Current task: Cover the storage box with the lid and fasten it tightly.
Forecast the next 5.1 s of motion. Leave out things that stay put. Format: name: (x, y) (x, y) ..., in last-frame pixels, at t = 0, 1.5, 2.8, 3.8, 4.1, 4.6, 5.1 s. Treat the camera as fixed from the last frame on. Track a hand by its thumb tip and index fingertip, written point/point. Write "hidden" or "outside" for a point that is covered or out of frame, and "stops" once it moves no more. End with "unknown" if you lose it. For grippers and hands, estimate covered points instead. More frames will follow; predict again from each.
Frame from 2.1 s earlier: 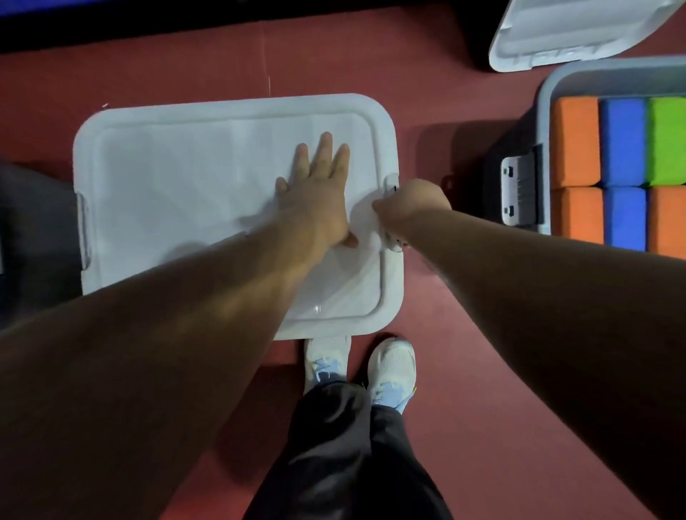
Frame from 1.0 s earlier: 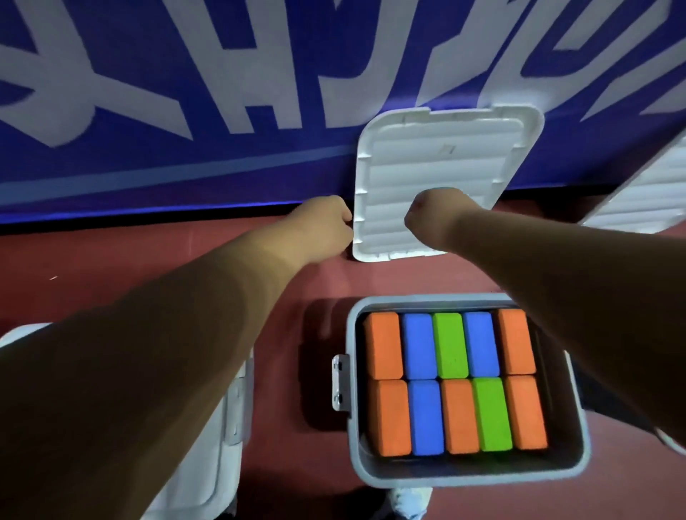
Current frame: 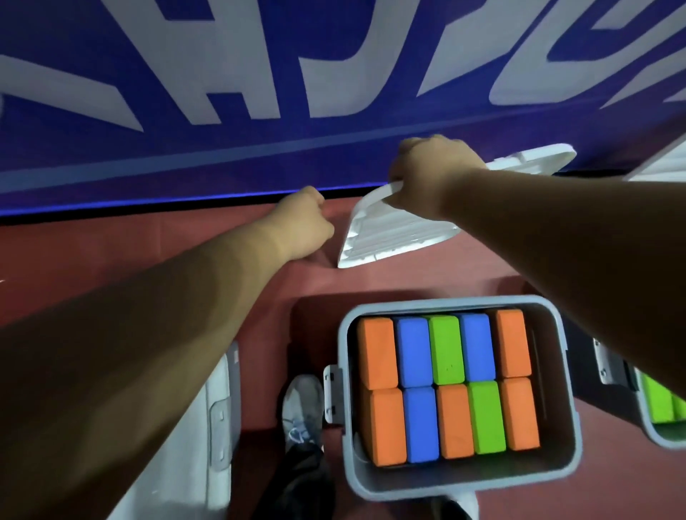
white plastic box lid: (427, 212) (438, 346) (469, 369) (467, 378) (467, 381) (462, 378) (462, 379)
left hand: (325, 228)/(321, 198) (491, 457)/(491, 458) (366, 430)/(337, 380) (360, 421)/(347, 400) (356, 430)/(348, 418) (358, 420)/(347, 418) (363, 423)/(348, 415)
right hand: (384, 190)/(394, 186) (539, 446)/(536, 435) (380, 421)/(399, 380) (384, 405)/(405, 409) (384, 412)/(402, 412) (385, 421)/(397, 402) (384, 420)/(395, 404)

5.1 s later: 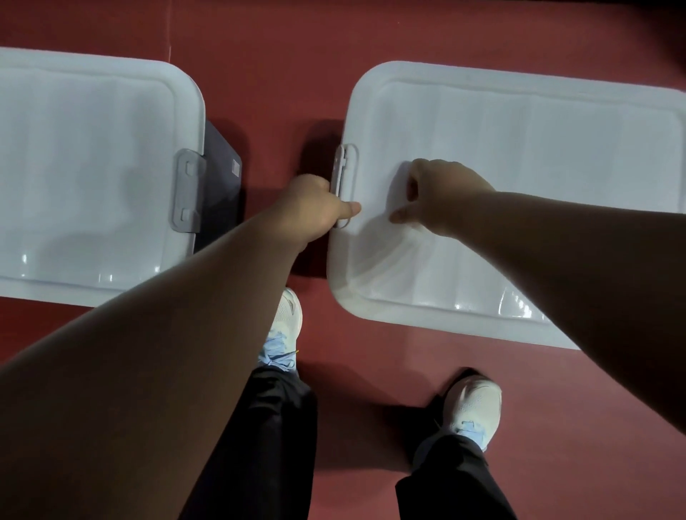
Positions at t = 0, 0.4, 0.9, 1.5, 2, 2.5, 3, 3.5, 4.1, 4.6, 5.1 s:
white plastic box lid: (514, 206) (509, 206) (394, 196) stops
left hand: (363, 209)/(347, 208) (346, 205)/(340, 206) (613, 221)/(626, 167) (619, 277)/(677, 181) (608, 274)/(672, 180) (655, 231)/(660, 192) outside outside outside outside outside
right hand: (393, 216)/(413, 194) (416, 211)/(424, 201) outside outside (680, 244)/(674, 246) outside outside outside outside outside outside

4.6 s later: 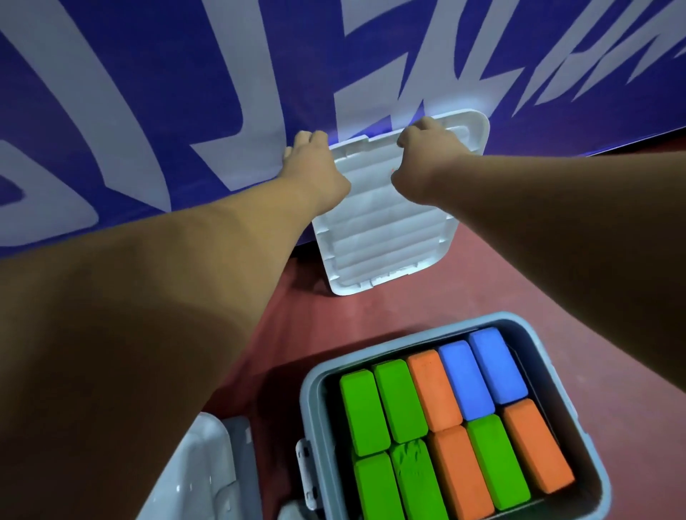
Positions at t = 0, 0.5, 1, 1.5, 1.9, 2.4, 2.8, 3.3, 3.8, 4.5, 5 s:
white plastic box lid: (388, 204) (400, 238) (419, 331) (452, 390) (454, 416) (450, 420) (446, 419) (448, 424) (441, 431) stops
left hand: (331, 178)/(321, 139) (345, 261)/(355, 246) (341, 434)/(340, 408) (355, 471)/(297, 435) (330, 431)/(299, 407) (327, 445)/(311, 445) (341, 462)/(308, 460) (334, 463)/(306, 467) (436, 430)/(430, 410) (513, 455)/(509, 379) (512, 452)/(506, 377)
right hand: (407, 168)/(407, 146) (409, 201)/(400, 183) (428, 435)/(424, 408) (383, 497)/(381, 508) (357, 447)/(363, 458) (354, 441)/(361, 450) (354, 455)/(354, 444) (357, 457)/(357, 453) (468, 401)/(466, 404) (527, 393)/(564, 383) (536, 396)/(566, 388)

